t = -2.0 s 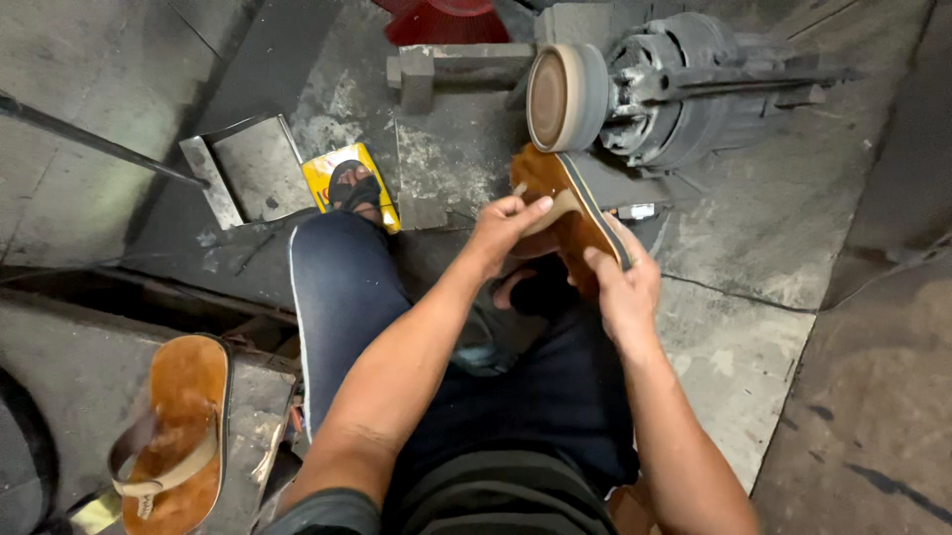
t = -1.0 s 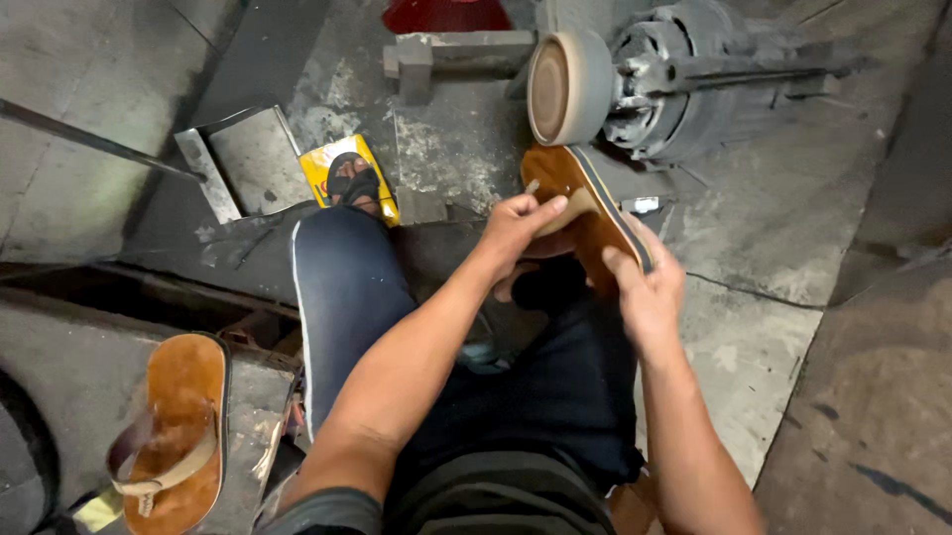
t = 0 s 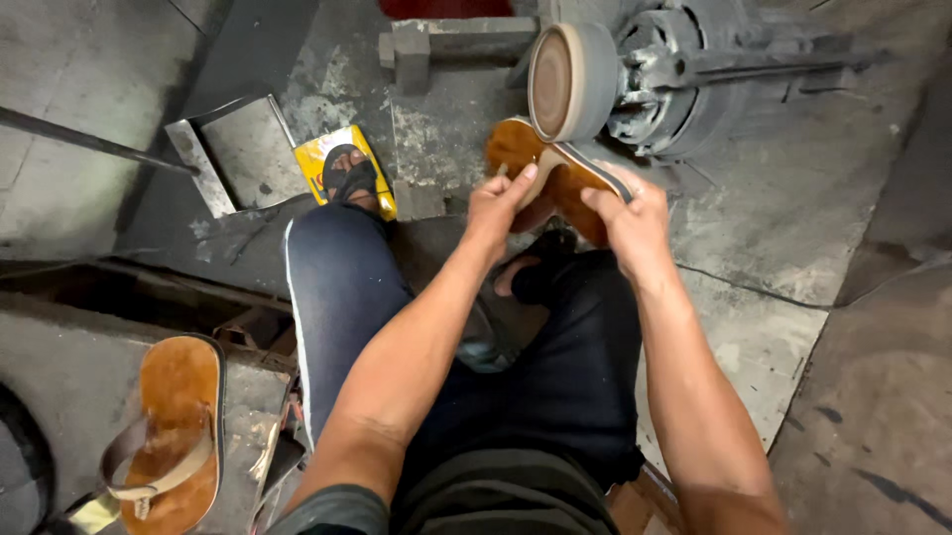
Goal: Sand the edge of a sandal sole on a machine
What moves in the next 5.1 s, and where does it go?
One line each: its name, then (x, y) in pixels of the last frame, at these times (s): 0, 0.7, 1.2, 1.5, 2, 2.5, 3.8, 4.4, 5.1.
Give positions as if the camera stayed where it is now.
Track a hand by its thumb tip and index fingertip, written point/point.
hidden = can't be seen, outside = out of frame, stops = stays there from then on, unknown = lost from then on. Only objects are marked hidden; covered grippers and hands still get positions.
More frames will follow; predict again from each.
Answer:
brown flip-flop sandal with tan strap: (559, 178) (580, 207) (597, 231) (578, 203) (591, 219) (543, 173) (569, 186) (589, 224) (563, 182)
left hand: (533, 169)/(519, 196) (558, 194)/(539, 217) (575, 221)/(549, 234) (559, 193)/(540, 214) (569, 206)/(547, 224) (521, 170)/(509, 195) (546, 175)/(528, 202) (574, 213)/(547, 229) (542, 174)/(525, 199)
right hand: (576, 187)/(587, 163) (602, 239)/(621, 208) (614, 281)/(641, 252) (600, 233)/(617, 204) (614, 254)/(636, 222) (564, 179)/(574, 155) (594, 209)/(602, 187) (609, 269)/(632, 245) (580, 199)/(599, 176)

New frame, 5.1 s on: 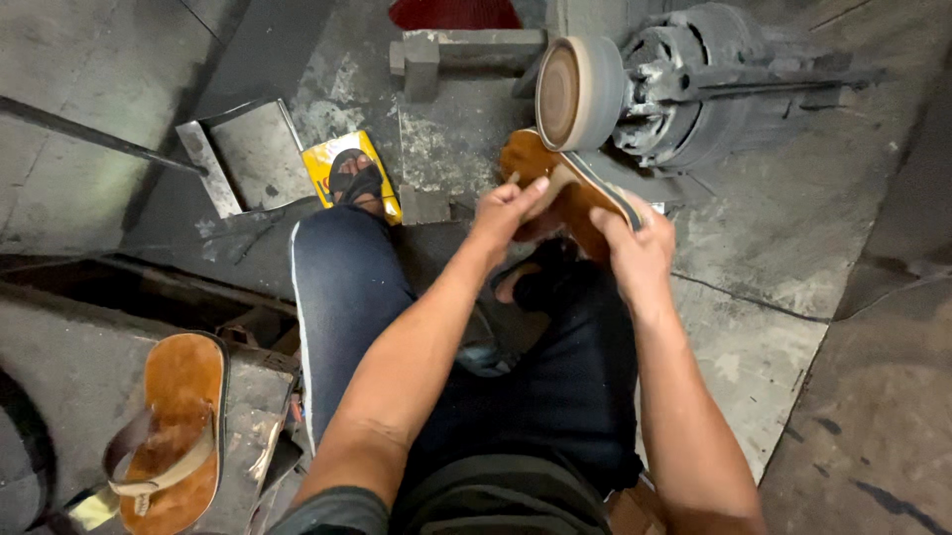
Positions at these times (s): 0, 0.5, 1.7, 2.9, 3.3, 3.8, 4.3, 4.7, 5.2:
brown flip-flop sandal with tan strap: (568, 192) (576, 203) (580, 268) (559, 235) (562, 247) (560, 240) (564, 248) (557, 224) (556, 227)
left hand: (547, 184)/(529, 207) (553, 192)/(533, 214) (579, 273)/(557, 262) (547, 170)/(523, 170) (557, 190)/(538, 170) (554, 183)/(533, 169) (565, 194)/(546, 174) (548, 166)/(524, 167) (546, 170)/(520, 168)
right hand: (585, 209)/(603, 187) (594, 234)/(610, 210) (573, 246)/(579, 224) (543, 206)/(542, 203) (551, 235)/(556, 220) (545, 219)/(548, 207) (556, 233)/(561, 219) (529, 194)/(544, 204) (536, 197)/(536, 187)

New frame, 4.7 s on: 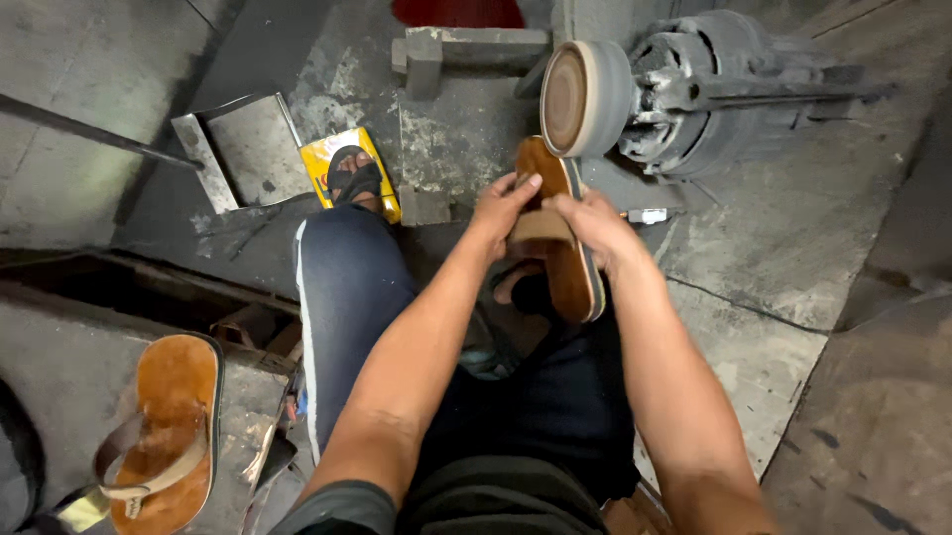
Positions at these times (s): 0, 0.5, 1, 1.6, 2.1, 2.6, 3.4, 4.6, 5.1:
brown flip-flop sandal with tan strap: (559, 230) (558, 234) (568, 264) (559, 257) (556, 228) (555, 249) (557, 252) stops
left hand: (552, 172)/(527, 171) (549, 176)/(523, 173) (568, 210)/(548, 179) (566, 199)/(541, 189) (546, 170)/(525, 171) (555, 190)/(535, 174) (569, 200)/(556, 175) (553, 189)/(535, 182) (567, 205)/(553, 176)
right hand: (531, 201)/(546, 210) (539, 204)/(539, 193) (564, 236)/(571, 213) (552, 207)/(558, 195) (542, 194)/(548, 180) (549, 228)/(556, 198) (562, 237)/(572, 209) (552, 220)/(554, 206) (561, 239)/(573, 213)

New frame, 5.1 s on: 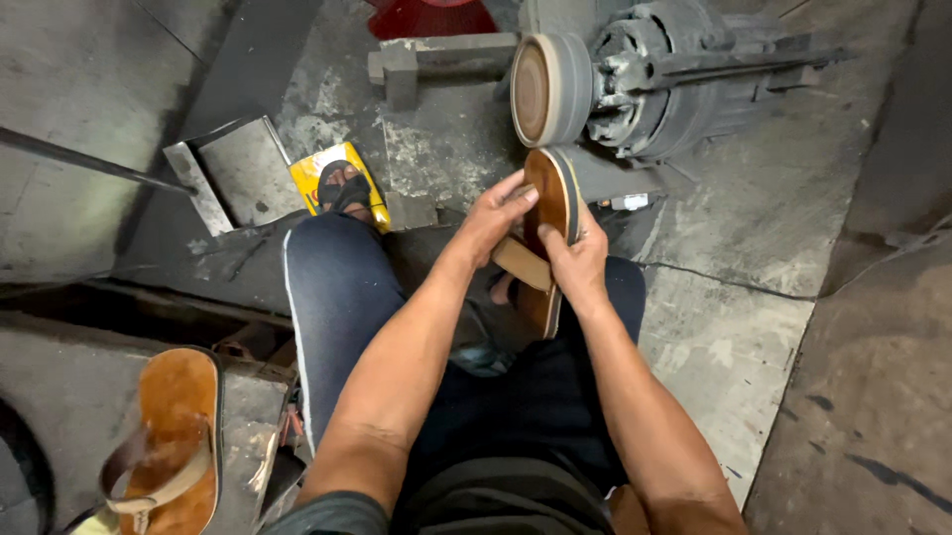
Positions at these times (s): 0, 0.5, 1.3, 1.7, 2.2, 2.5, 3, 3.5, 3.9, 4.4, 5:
brown flip-flop sandal with tan strap: (543, 242) (535, 228) (538, 240) (540, 235) (538, 236) (538, 236) (540, 231) (540, 234) (529, 224) (526, 218) (538, 212)
left hand: (544, 193)/(531, 168) (518, 172)/(505, 167) (539, 187)/(526, 166) (555, 191)/(545, 162) (541, 184)/(529, 169) (541, 182)/(527, 168) (526, 172)/(519, 170) (543, 181)/(529, 164) (547, 232)/(520, 174) (549, 226)/(510, 167) (552, 239)/(531, 173)
right hand: (541, 226)/(551, 200) (523, 175)/(532, 175) (540, 200)/(545, 193) (550, 205)/(561, 192) (540, 189)/(547, 178) (538, 193)/(545, 192) (528, 176)/(536, 181) (545, 197)/(550, 191) (530, 188)/(541, 194) (520, 165)/(536, 181) (538, 184)/(551, 195)

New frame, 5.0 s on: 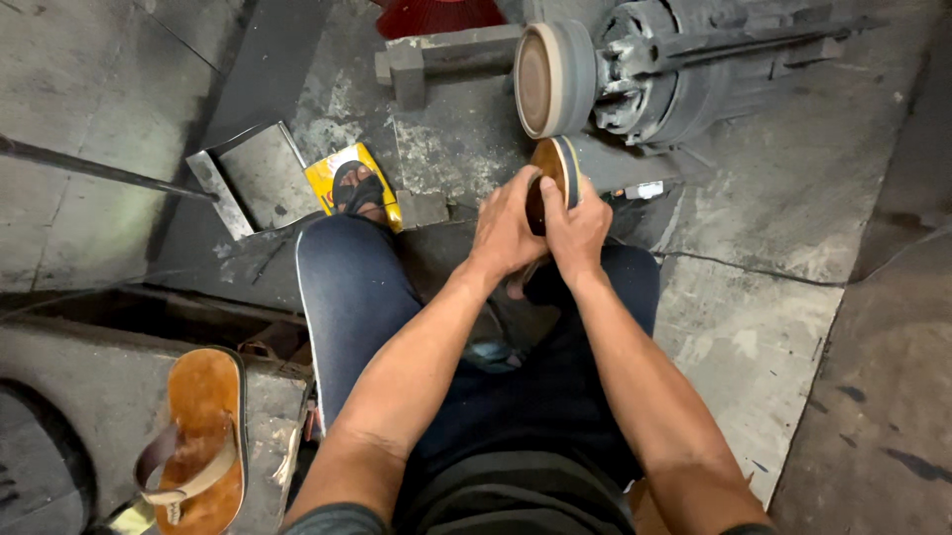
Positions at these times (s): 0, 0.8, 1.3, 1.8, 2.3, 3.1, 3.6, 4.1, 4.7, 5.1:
brown flip-flop sandal with tan strap: (546, 208) (533, 210) (541, 200) (541, 191) (531, 192) (542, 185) (537, 182) (533, 177) stops
left hand: (561, 234)/(538, 168) (557, 218)/(515, 161) (549, 233)/(528, 167) (537, 230)/(533, 165) (536, 226)/(515, 160) (534, 231)/(539, 161) (533, 229)/(527, 159) (529, 215)/(545, 165) (525, 223)/(525, 159) (529, 211)/(547, 164)
right hand: (544, 180)/(558, 190) (522, 160)/(542, 176) (537, 179)/(555, 191) (537, 180)/(556, 178) (519, 158)/(541, 174) (547, 173)/(560, 179) (532, 167)/(549, 182) (553, 180)/(565, 180) (530, 170)/(536, 172) (551, 177)/(558, 178)

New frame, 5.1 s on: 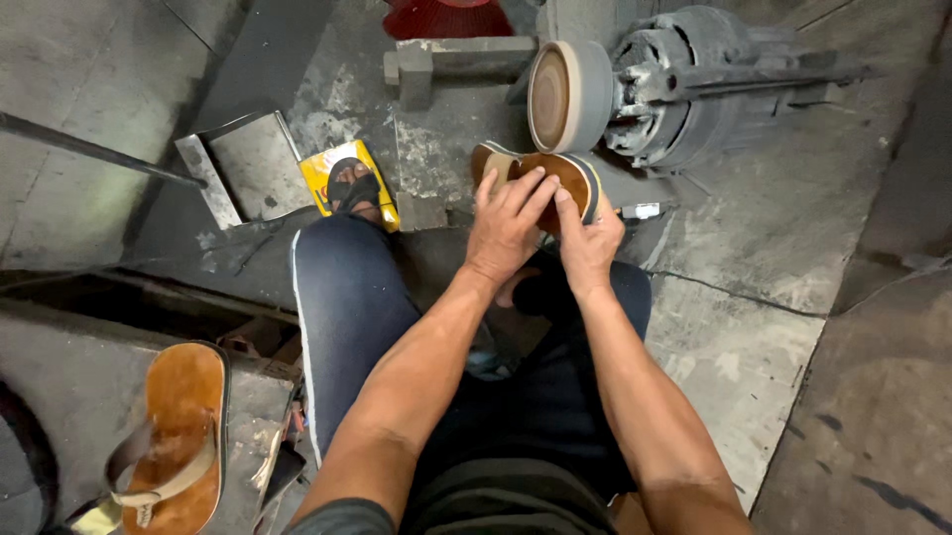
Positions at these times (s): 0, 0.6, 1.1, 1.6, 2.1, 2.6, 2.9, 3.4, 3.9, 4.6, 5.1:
brown flip-flop sandal with tan strap: (538, 184) (563, 203) (526, 191) (537, 181) (574, 189) (605, 243) (629, 281) (633, 292) (570, 247) (472, 183) (495, 179)
left hand: (532, 220)/(557, 174) (536, 211)/(527, 170) (498, 165)/(497, 169) (510, 159)/(510, 163) (546, 163)/(545, 164) (574, 215)/(575, 208) (559, 226)/(531, 198) (567, 248)/(583, 217) (537, 201)/(532, 219) (468, 176)/(467, 188) (488, 172)/(484, 180)
right hand: (560, 188)/(567, 189) (594, 225)/(603, 222) (560, 202)/(569, 201) (566, 191)/(574, 190) (600, 212)/(610, 211) (629, 289)/(645, 282) (674, 346)/(692, 321) (676, 360)/(673, 319) (613, 281)/(630, 261) (515, 152)/(525, 152) (547, 166)/(558, 165)

